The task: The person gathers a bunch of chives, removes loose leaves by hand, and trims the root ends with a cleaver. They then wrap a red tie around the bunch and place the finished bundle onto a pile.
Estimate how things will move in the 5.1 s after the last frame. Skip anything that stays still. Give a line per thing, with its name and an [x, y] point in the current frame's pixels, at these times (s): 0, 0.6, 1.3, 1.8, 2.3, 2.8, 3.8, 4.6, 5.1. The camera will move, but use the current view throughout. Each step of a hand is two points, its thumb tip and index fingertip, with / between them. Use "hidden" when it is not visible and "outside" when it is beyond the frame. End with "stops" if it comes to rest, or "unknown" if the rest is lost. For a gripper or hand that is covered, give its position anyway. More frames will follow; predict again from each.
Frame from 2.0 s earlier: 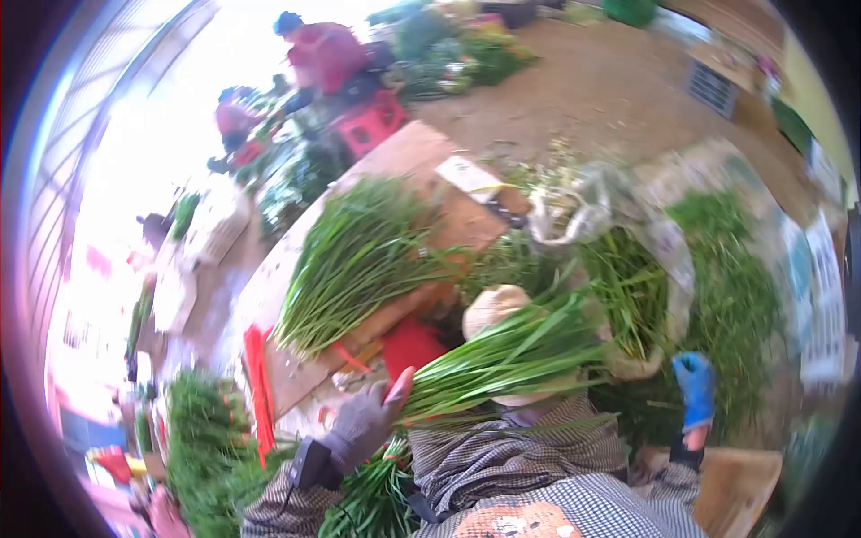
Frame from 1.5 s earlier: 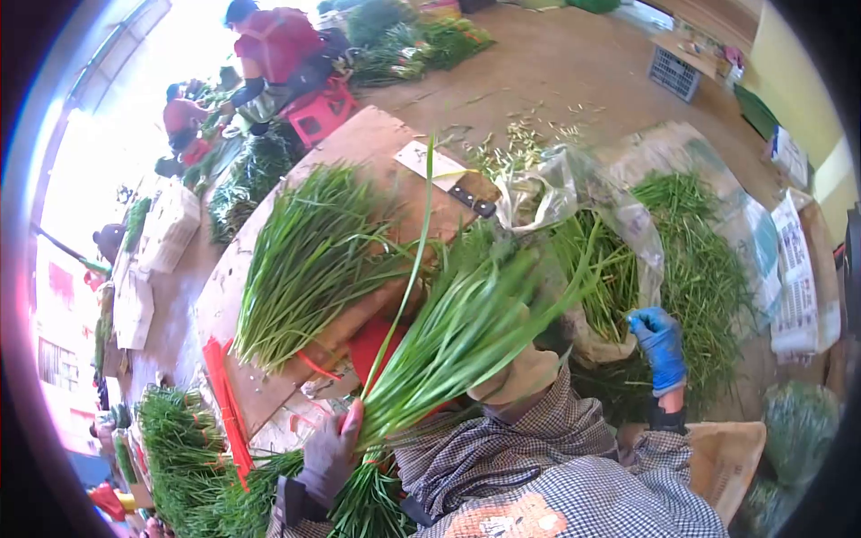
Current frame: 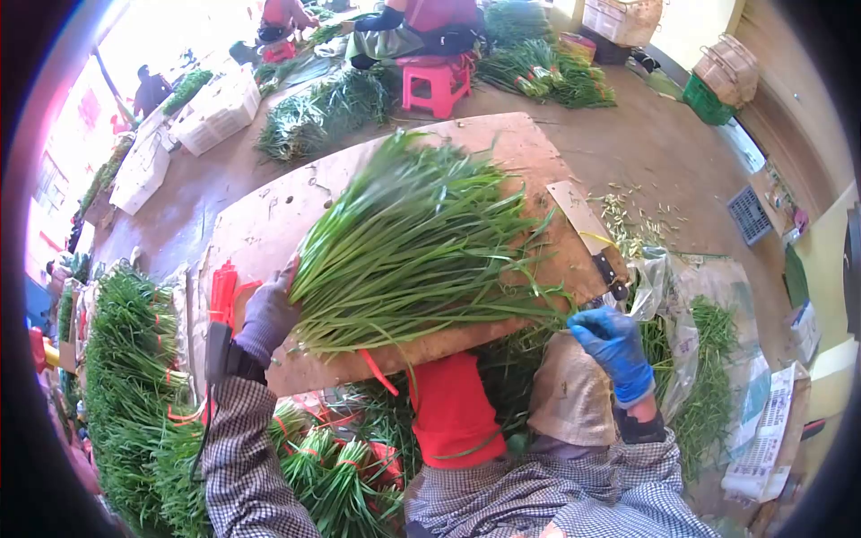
single leafy chive stalk: hidden hidden [454, 278] [491, 288] [600, 343] [606, 349] [726, 231] hidden hidden
left hand: [296, 304]/[292, 253] [296, 320]/[275, 250] [365, 341]/[333, 261] [365, 336]/[352, 282] [490, 357]/[483, 318] [603, 387]/[595, 370] [719, 325]/[680, 293] [323, 311]/[322, 293] [227, 339]/[225, 316]
right hand: [575, 328]/[578, 322] [493, 275]/[489, 245] [539, 236]/[534, 234] [630, 226]/[627, 221] [705, 265]/[701, 257] [716, 305]/[712, 297] [669, 406]/[667, 393] [550, 414]/[545, 399] [443, 390]/[436, 379]

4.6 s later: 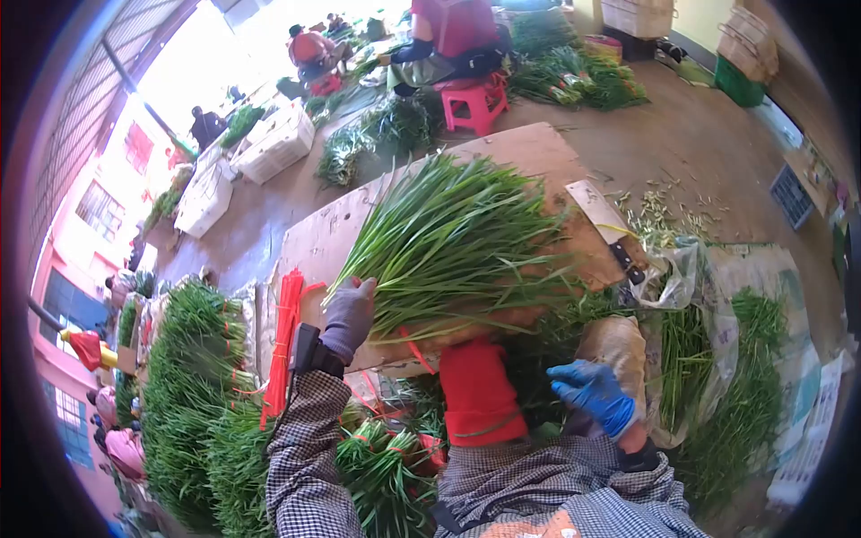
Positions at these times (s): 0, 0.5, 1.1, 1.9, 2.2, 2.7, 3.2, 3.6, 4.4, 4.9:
left hand: [371, 298]/[370, 284] [291, 316]/[291, 302] [314, 283]/[303, 273] [365, 266]/[339, 249] [383, 282]/[354, 250] [409, 339]/[367, 270] [404, 333]/[366, 268] stops
right hand: [557, 386]/[554, 372] [466, 363]/[461, 354] [449, 320]/[452, 315] [438, 333]/[435, 325] [440, 326]/[434, 318] [438, 323]/[439, 319] [525, 277]/[528, 268] [517, 286]/[516, 279] [588, 254]/[583, 235] [521, 281]/[511, 275]

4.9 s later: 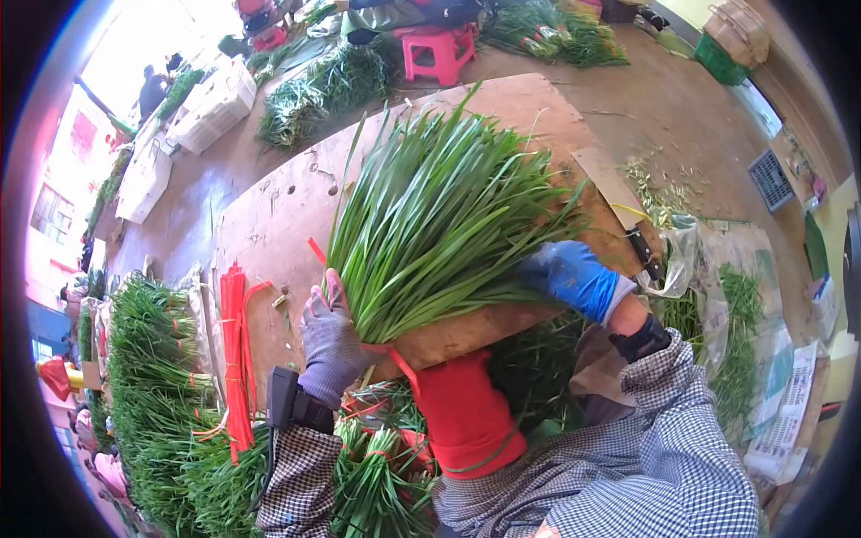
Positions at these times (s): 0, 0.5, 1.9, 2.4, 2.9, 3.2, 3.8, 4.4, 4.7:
loose chive leaf: hidden hidden hidden hidden hidden hidden hidden [561, 310] [638, 311]
right hand: [534, 280]/[521, 272] [549, 253]/[546, 253] [684, 275]/[684, 262] [656, 278]/[659, 276] [650, 313]/[660, 309] [643, 295]/[648, 287] [647, 270]/[647, 272] [561, 329]/[566, 320] [655, 298]/[646, 300]

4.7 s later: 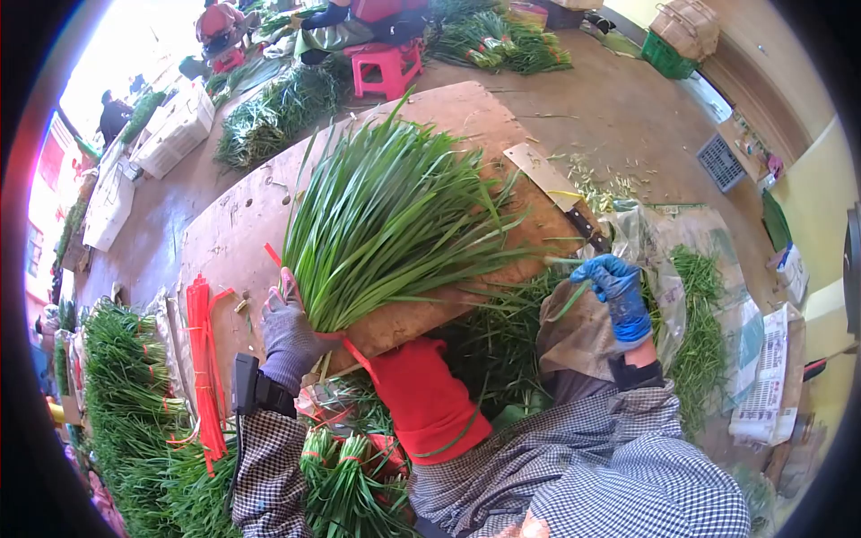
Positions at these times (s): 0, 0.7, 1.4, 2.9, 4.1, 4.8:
large bunch of green chives: [383, 222] [378, 223] [375, 225] [371, 229] [361, 232] [351, 232]
right hand: [588, 265]/[581, 269] [520, 352]/[520, 341] [492, 269]/[492, 253] [456, 329]/[438, 309] [421, 320]/[425, 321] [395, 314]/[382, 291]

